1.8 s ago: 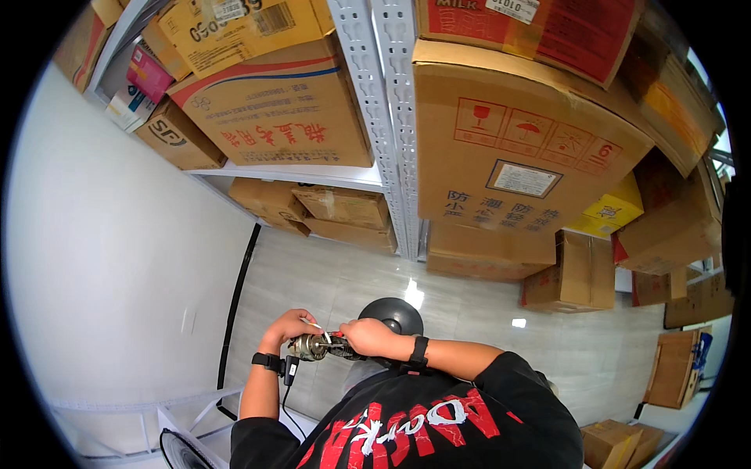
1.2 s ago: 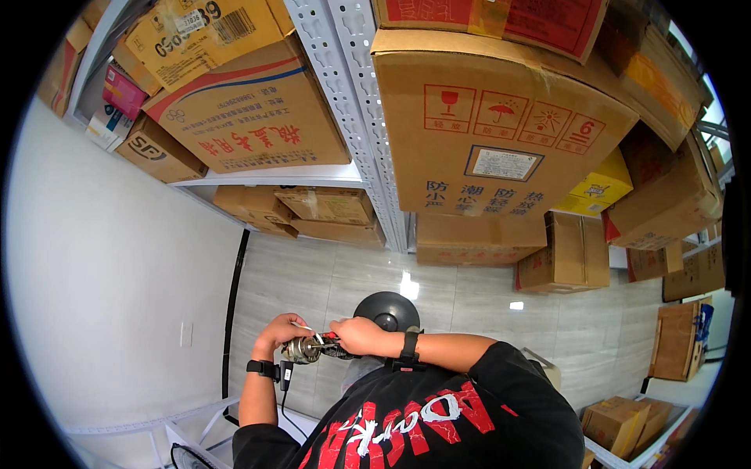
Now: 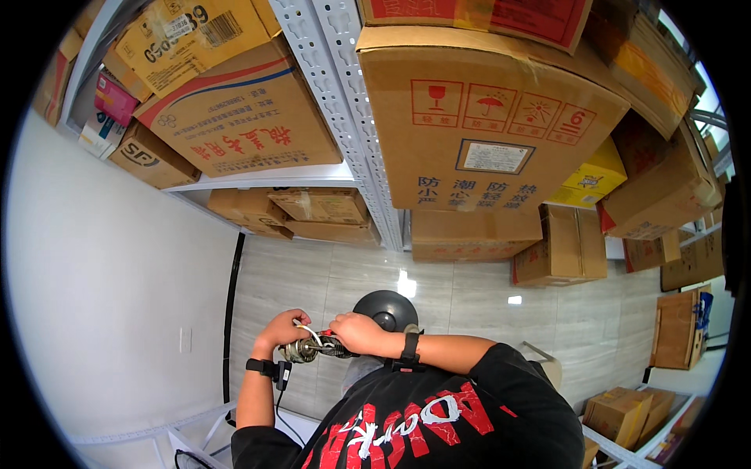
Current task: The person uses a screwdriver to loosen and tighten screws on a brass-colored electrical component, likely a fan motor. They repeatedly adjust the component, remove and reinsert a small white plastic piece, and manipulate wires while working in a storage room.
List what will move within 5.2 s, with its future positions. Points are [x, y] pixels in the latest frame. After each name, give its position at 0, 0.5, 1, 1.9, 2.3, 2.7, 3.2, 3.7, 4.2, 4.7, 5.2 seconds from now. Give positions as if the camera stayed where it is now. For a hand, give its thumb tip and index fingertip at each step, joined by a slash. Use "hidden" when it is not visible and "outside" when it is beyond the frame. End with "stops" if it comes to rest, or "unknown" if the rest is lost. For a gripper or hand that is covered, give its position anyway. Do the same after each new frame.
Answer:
red and black screwdriver: [327, 333] [328, 335] [326, 334] [331, 332] [334, 331] [345, 323] [359, 315] [401, 295] [469, 338] [469, 377] [469, 404]
left hand: [308, 335]/[307, 324] [307, 336]/[305, 326] [308, 333]/[302, 332] [300, 321]/[304, 332] [300, 321]/[305, 329] [298, 320]/[305, 329] [275, 323]/[286, 324] [265, 382]/[272, 380] [306, 392]/[307, 391] [313, 368]/[311, 363] [329, 340]/[329, 335]
right hand: [339, 336]/[338, 332] [338, 339]/[340, 335] [338, 338]/[337, 335] [343, 337]/[342, 331] [343, 335]/[343, 329] [357, 327]/[354, 319] [367, 319]/[364, 310] [406, 306]/[407, 296] [469, 350]/[474, 348] [471, 389]/[475, 390] [467, 415]/[465, 420]

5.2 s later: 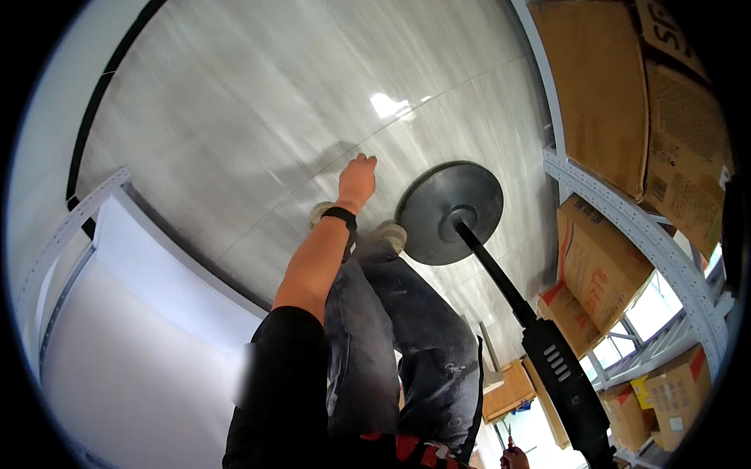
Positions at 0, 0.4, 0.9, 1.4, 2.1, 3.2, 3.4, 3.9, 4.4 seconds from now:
red and black screwdriver: [510, 443] [501, 453] [506, 437] [541, 442] [596, 461] [595, 467] stops
left hand: [367, 172]/[372, 163] [367, 160]/[371, 154] [355, 195]/[353, 194] [493, 381]/[492, 376] [641, 434]/[643, 426] [607, 466]/[612, 458] outside/[607, 464] outside outside
right hand: [504, 452]/[503, 458] [498, 458]/[494, 459] [503, 439]/[499, 447] [537, 449]/[531, 446] outside/[595, 459] outside/[598, 463] stops

